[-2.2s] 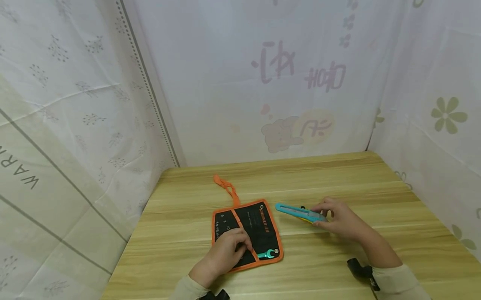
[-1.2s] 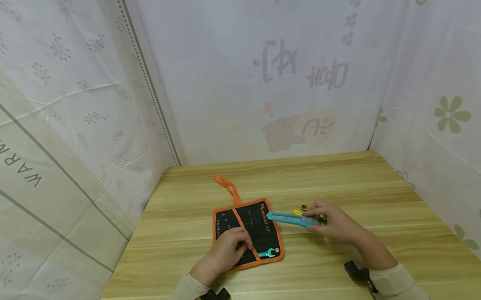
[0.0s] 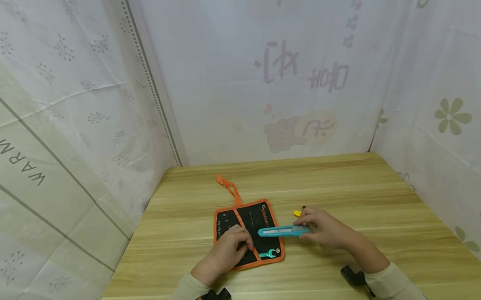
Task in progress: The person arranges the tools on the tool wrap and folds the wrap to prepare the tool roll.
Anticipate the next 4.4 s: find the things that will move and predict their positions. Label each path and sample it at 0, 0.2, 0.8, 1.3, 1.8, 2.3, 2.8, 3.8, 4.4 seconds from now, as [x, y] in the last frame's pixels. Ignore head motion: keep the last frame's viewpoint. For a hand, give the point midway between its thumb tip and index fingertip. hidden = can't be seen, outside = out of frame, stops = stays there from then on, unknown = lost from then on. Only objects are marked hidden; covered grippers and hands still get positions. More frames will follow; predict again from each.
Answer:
blue utility knife: [284, 232] [283, 233] [279, 235] [277, 236] [276, 238] [271, 239] [267, 240] stops
left hand: [246, 249] [246, 249] [246, 249] [246, 249] [245, 249] [246, 248] [246, 248] [244, 245] [232, 248]
right hand: [291, 234] [289, 235] [284, 236] [283, 237] [280, 238] [275, 239] [271, 241] [271, 241] [279, 241]

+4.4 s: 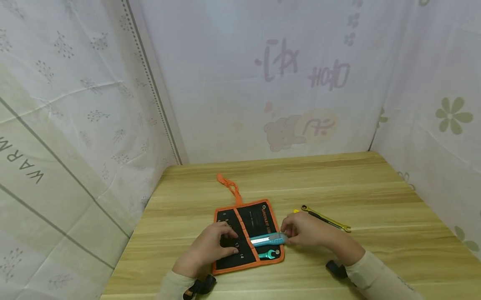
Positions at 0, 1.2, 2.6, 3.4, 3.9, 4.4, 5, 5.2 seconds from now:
left hand: [232, 247] [233, 248] [233, 247] [233, 247] [231, 243] [235, 237] [239, 233] [239, 233]
right hand: [278, 240] [266, 242] [261, 243] [264, 241] [279, 234] [294, 224] [312, 213] [316, 212]

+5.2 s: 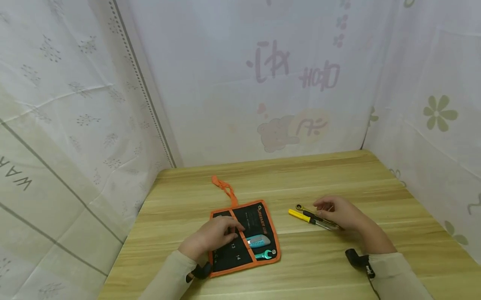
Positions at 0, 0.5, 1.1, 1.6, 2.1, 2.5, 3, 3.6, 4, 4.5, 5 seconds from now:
gold wrench: [319, 217] [319, 217] [319, 217] [319, 216] [321, 214] [321, 214] [320, 211] [320, 211] [318, 209] [312, 208] [302, 210]
right hand: [311, 211] [316, 210] [319, 211] [323, 218] [326, 217] [327, 219] [324, 216] [321, 215] [319, 212] [313, 210] [303, 212]

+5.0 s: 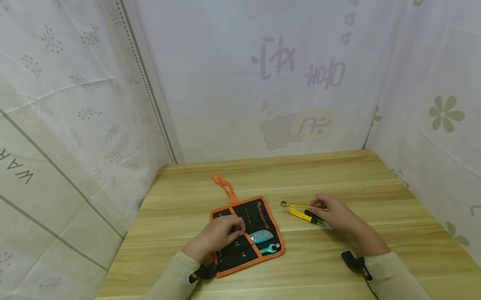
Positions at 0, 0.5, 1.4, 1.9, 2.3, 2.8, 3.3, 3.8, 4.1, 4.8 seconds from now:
gold wrench: [305, 208] [295, 208] [280, 214] [273, 216] [268, 219] [266, 221] [264, 221] [262, 223] stops
right hand: [305, 210] [294, 210] [279, 215] [273, 217] [268, 220] [266, 221] [263, 221] [258, 223] [260, 225] [272, 222]

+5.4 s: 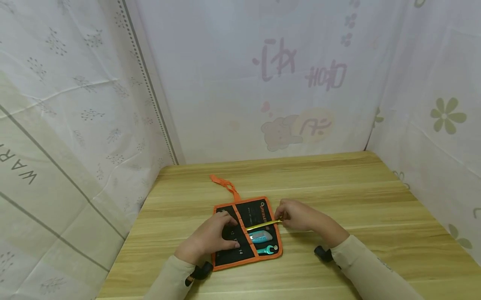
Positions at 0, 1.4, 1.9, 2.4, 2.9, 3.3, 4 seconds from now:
gold wrench: [262, 225] [255, 227] stops
right hand: [274, 224] [257, 227] [253, 228] [253, 228] [257, 228] [266, 226] [283, 218]

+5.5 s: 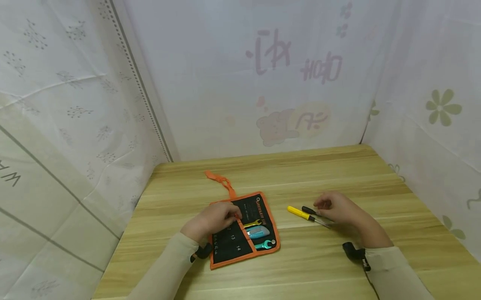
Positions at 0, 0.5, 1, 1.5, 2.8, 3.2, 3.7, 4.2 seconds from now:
small black screwdriver: [314, 213] [314, 213] [315, 213] [315, 212] [289, 204] [280, 204] [269, 207] [258, 212]
right hand: [311, 211] [313, 215] [314, 217] [314, 216] [287, 207] [277, 206] [266, 209] [256, 212]

